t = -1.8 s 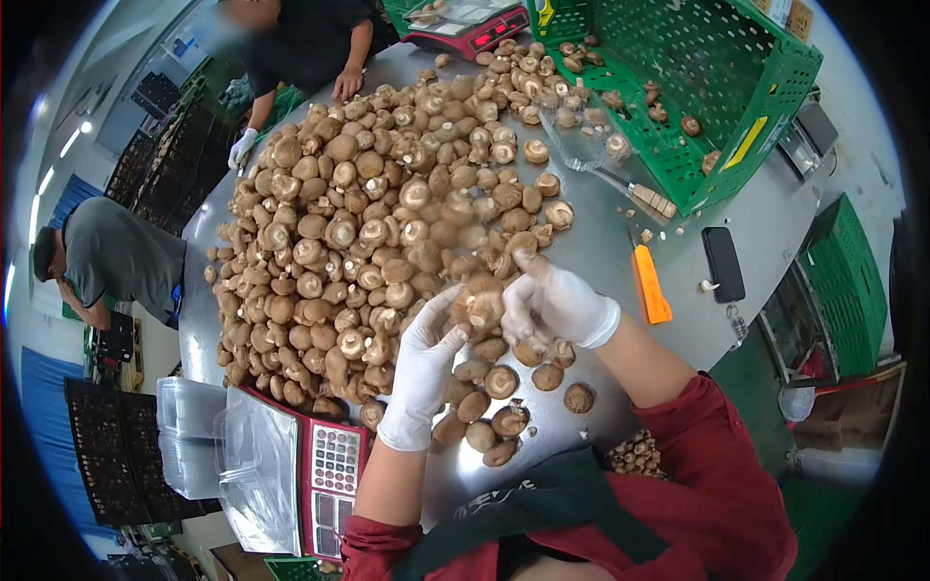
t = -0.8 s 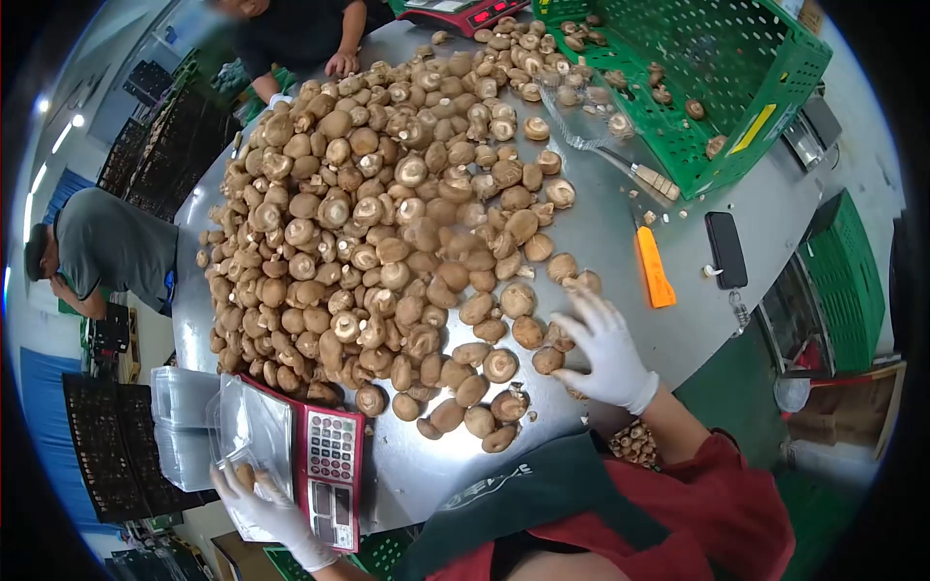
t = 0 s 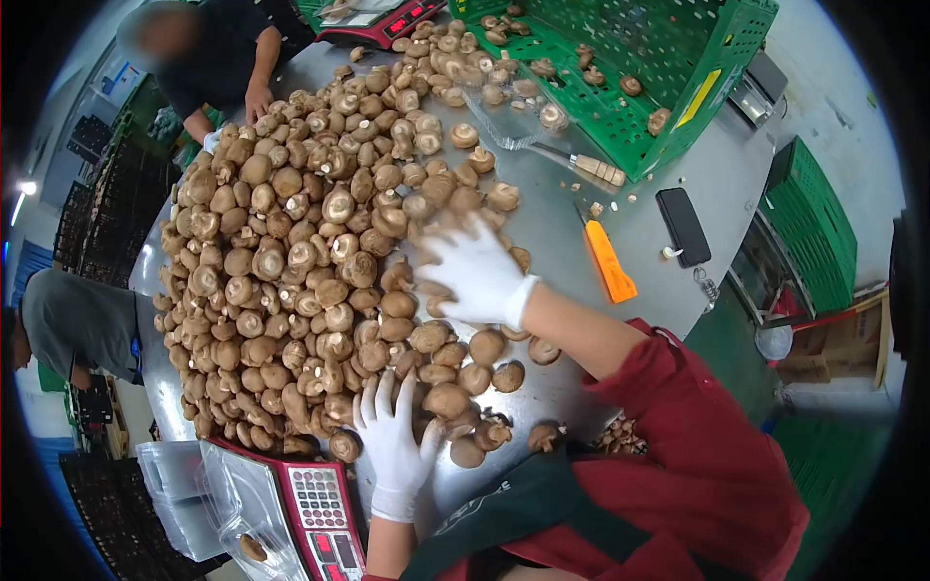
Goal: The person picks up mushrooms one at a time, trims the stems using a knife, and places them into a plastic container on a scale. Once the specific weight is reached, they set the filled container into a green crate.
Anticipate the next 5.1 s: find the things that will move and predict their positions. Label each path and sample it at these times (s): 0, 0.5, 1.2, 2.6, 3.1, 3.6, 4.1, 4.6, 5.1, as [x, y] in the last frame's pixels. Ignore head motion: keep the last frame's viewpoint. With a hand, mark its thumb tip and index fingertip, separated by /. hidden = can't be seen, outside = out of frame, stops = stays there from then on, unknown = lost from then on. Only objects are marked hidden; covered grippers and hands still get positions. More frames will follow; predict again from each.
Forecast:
large shiitake mushroom: hidden hidden hidden [504, 261] [533, 292] [471, 461] [759, 469] hidden hidden
pale-stemmed shiitake mushroom: hidden hidden hidden hidden hidden hidden [489, 324] [486, 314] [479, 393]
left hand: [445, 418]/[407, 377] [418, 351]/[397, 306] [450, 445]/[428, 406] [435, 465]/[398, 435] [415, 471]/[378, 442] [499, 475]/[452, 427] [730, 513]/[722, 511] [585, 520]/[589, 512] [471, 411]/[466, 379]
right hand: [444, 305]/[427, 272] [506, 360]/[496, 321] [460, 225]/[443, 205] [514, 281]/[494, 238] [553, 296]/[521, 253] [489, 446]/[477, 432] [499, 335]/[484, 308] [490, 327]/[481, 297] [487, 360]/[462, 380]

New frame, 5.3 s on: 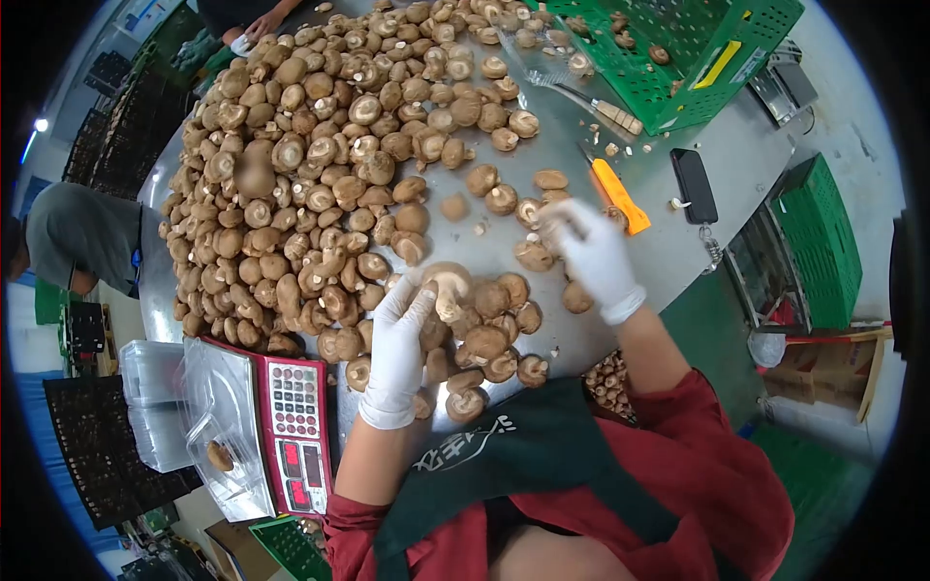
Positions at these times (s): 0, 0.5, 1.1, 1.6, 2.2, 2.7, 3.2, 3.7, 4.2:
orange utility knife: [615, 190] [595, 182] [609, 193] [609, 193] [609, 193] [609, 193] [642, 209] [563, 196] [485, 304]
pale-stemmed shiitake mushroom: [445, 286] [425, 292] [335, 353] [383, 346] [406, 341] [418, 353] [426, 341] [404, 360] [399, 379]
round shiitake mushroom: hidden hidden [485, 290] [493, 268] [436, 320] [447, 320] [444, 320] [397, 320] [419, 369]
left hand: [430, 290]/[441, 272] [424, 322]/[435, 302] [318, 389]/[310, 329] [396, 358]/[387, 323] [440, 359]/[419, 315] [458, 365]/[430, 301] [448, 354]/[429, 295] [393, 344]/[393, 299] [414, 399]/[417, 344]
right hand: [551, 227]/[544, 215] [604, 191]/[609, 175] [501, 311]/[481, 273] [518, 253]/[486, 263] [449, 304]/[437, 324] [459, 315]/[452, 298] [574, 195]/[573, 173] [561, 215]/[556, 183] [490, 322]/[482, 301]

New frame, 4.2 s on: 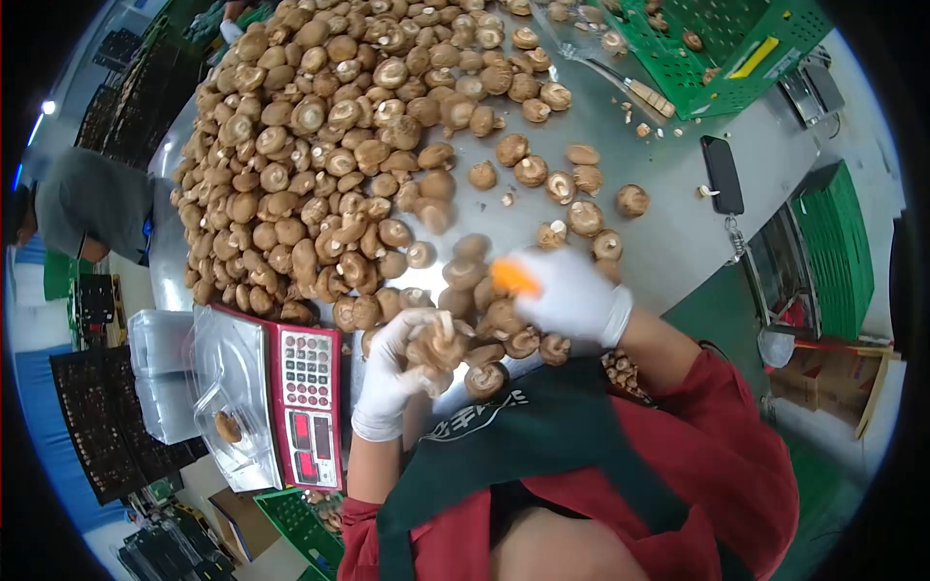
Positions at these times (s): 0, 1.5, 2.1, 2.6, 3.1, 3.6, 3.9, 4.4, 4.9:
orange utility knife: [511, 277] [548, 256] [541, 294] [601, 233] [517, 315] [500, 323] [508, 298] [503, 287] [507, 284]
tan shiitake mushroom: hidden hidden hidden hidden hidden hidden [472, 332] [344, 396] [346, 392]
left hand: [437, 375]/[441, 316] [205, 426]/[179, 408] [453, 349]/[441, 306] [444, 375]/[424, 334] [454, 365]/[472, 347] [450, 382]/[461, 367] [459, 368]/[431, 324] [333, 404]/[331, 373] [365, 329]/[349, 292]
right hand: [517, 296]/[510, 274] [544, 266]/[537, 242] [518, 308]/[515, 282] [576, 249]/[581, 211] [515, 329]/[510, 302] [498, 335]/[500, 319] [488, 328]/[488, 320] [488, 307]/[483, 291] [492, 300]/[487, 283]

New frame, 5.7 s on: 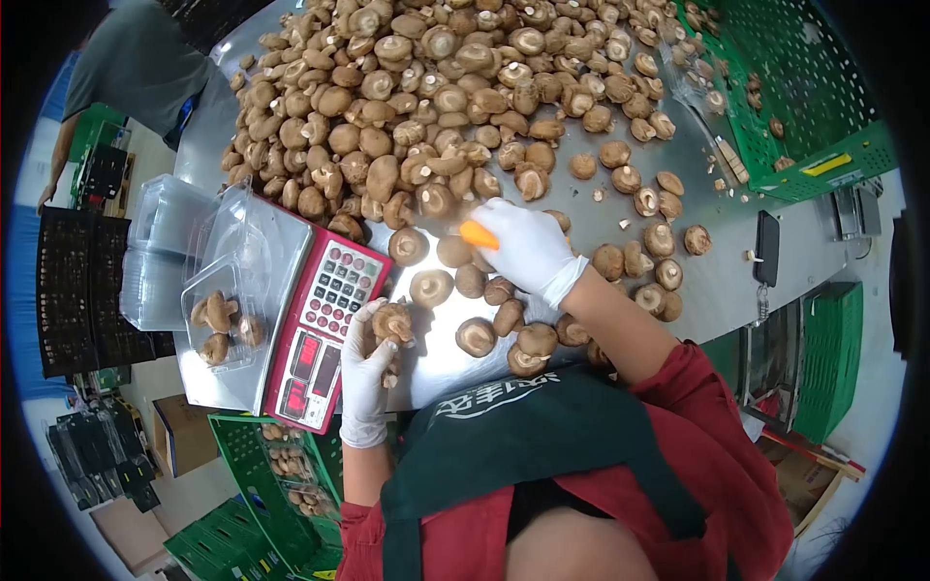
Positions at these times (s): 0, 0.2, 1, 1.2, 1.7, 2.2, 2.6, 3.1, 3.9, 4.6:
orange utility knife: [478, 234] [455, 246] [513, 286] [499, 270] [512, 259] [521, 260] [672, 222] [721, 288] [690, 284] [742, 373]
tan shiitake mushroom: [392, 322] [394, 319] [395, 321] [398, 325] [355, 325] [423, 329] [205, 335] hidden hidden hidden
light brown shiitake mushroom: hidden hidden [449, 289] [467, 282] hidden hidden hidden hidden hidden hidden
bunch of shiitake mushrooms: hidden hidden hidden hidden hidden [555, 300] [555, 300] [555, 300] [618, 312] [691, 393]
left hand: [398, 336]/[382, 301] [396, 339]/[386, 292] [387, 351]/[392, 288] [388, 357]/[396, 287] [316, 325]/[373, 314] [435, 335]/[414, 302] [211, 325]/[192, 309] [458, 378]/[413, 317] [624, 364]/[618, 291] [635, 359]/[664, 329]
right hand: [475, 247]/[471, 231] [444, 256]/[453, 237] [468, 281]/[457, 278] [486, 286]/[476, 245] [507, 270]/[507, 245] [526, 277]/[515, 241] [658, 223]/[656, 196] [724, 264]/[708, 246] [683, 260]/[653, 262] [739, 360]/[724, 357]

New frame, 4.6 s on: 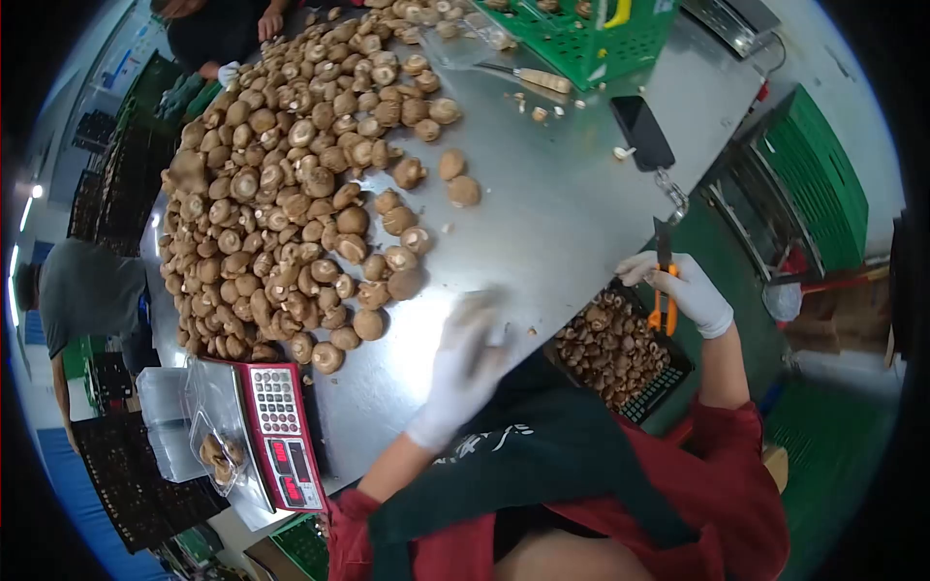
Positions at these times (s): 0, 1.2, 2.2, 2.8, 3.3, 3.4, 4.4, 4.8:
orange utility knife: [664, 288] [447, 190] [456, 194] [457, 193] [401, 191] [381, 215] [377, 263] [390, 252]
broad-capped shiitake mushroom: hidden hidden [333, 239] [304, 203] [312, 240] [318, 246] [312, 277] [317, 288]
left hand: [498, 351]/[497, 311] [334, 263]/[326, 234] [339, 244]/[337, 234] [295, 218]/[304, 200] [325, 263]/[307, 233] [337, 270]/[310, 232] [298, 288]/[312, 257] [332, 299]/[325, 268]
right hand: [649, 277]/[632, 284] [423, 185]/[420, 209] [430, 178]/[419, 192] [429, 176]/[421, 195] [370, 208]/[368, 205] [353, 238]/[345, 216] [378, 271]/[346, 232] [394, 240]/[368, 208]

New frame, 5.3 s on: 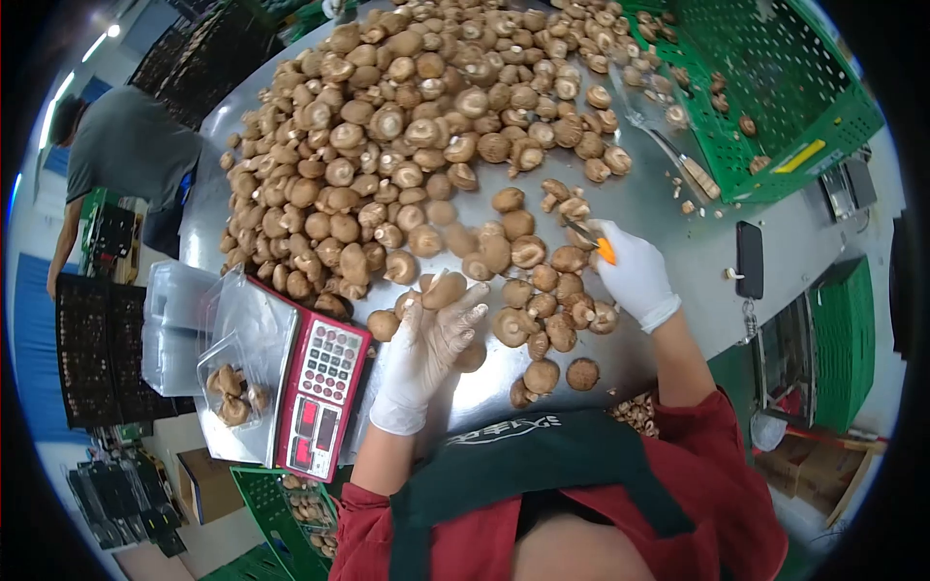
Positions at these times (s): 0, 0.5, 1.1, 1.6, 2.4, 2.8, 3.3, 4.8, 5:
orange utility knife: [602, 247] [623, 252] [640, 245] [630, 226] [619, 216] [614, 217] [618, 222] [489, 305] [489, 305]
broad-capped shiitake mushroom: [442, 290] [378, 322] [246, 362] [235, 370] stops
flat shiitake mushroom: hidden hidden hidden [348, 264] [363, 286] [434, 334] [493, 363] stops
thick-stemmed shiitake mushroom: hidden hidden hidden hidden hidden hidden [367, 264] [353, 348] [340, 356]
left hand: [403, 292]/[452, 278] [328, 339]/[365, 308] [242, 400]/[214, 374] [229, 377]/[211, 357] [357, 294]/[355, 267] [441, 346]/[429, 313] [373, 289]/[371, 268] [338, 378]/[347, 316] [320, 390]/[338, 326]
right hand: [599, 253]/[596, 227] [620, 259]/[607, 232] [635, 247]/[619, 226] [627, 233]/[612, 208] [606, 210]/[580, 190] [595, 198]/[571, 186] [596, 201]/[577, 187] [461, 318]/[447, 293] [484, 320]/[477, 293]

